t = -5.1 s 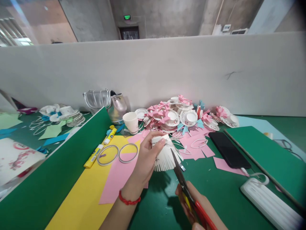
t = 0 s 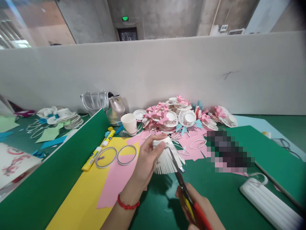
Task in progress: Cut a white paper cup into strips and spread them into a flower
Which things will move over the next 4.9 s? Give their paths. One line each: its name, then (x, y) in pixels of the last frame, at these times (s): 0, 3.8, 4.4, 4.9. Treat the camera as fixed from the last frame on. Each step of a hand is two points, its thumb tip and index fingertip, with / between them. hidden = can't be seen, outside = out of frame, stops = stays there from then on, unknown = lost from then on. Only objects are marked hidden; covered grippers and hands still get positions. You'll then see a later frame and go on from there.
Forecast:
white paper cup cut into fringe strips: (166, 157) (170, 160) (170, 160) (158, 150)
left hand: (165, 141)/(165, 140) (171, 148)/(167, 146) (173, 149)/(169, 146) (157, 137)/(154, 134)

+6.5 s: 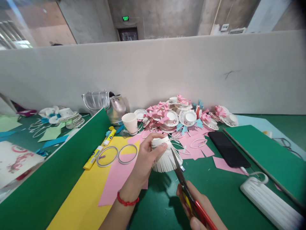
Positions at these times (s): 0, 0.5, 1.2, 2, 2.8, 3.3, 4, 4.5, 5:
white paper cup cut into fringe strips: (165, 155) (148, 143) (153, 145) (155, 145) (157, 142) (155, 138) (162, 146) (166, 148) (167, 148)
scissors with red and yellow handles: (186, 192) (192, 189) (193, 188) (193, 188) hidden hidden (186, 173) (189, 173) (189, 172)
left hand: (168, 144)/(165, 139) (150, 132)/(145, 129) (155, 133)/(149, 131) (157, 134)/(151, 131) (159, 130)/(153, 125) (157, 127)/(151, 124) (163, 135)/(159, 131) (168, 135)/(165, 133) (168, 135)/(167, 134)
right hand: (192, 217)/(175, 199) (189, 200)/(187, 188) (245, 152)/(239, 151) (217, 142)/(226, 138) unknown

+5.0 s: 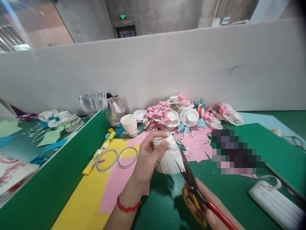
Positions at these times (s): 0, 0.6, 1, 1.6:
right hand: (187, 180)/(184, 197) (197, 193)/(184, 196) (195, 184)/(184, 196) (194, 188)/(184, 197)

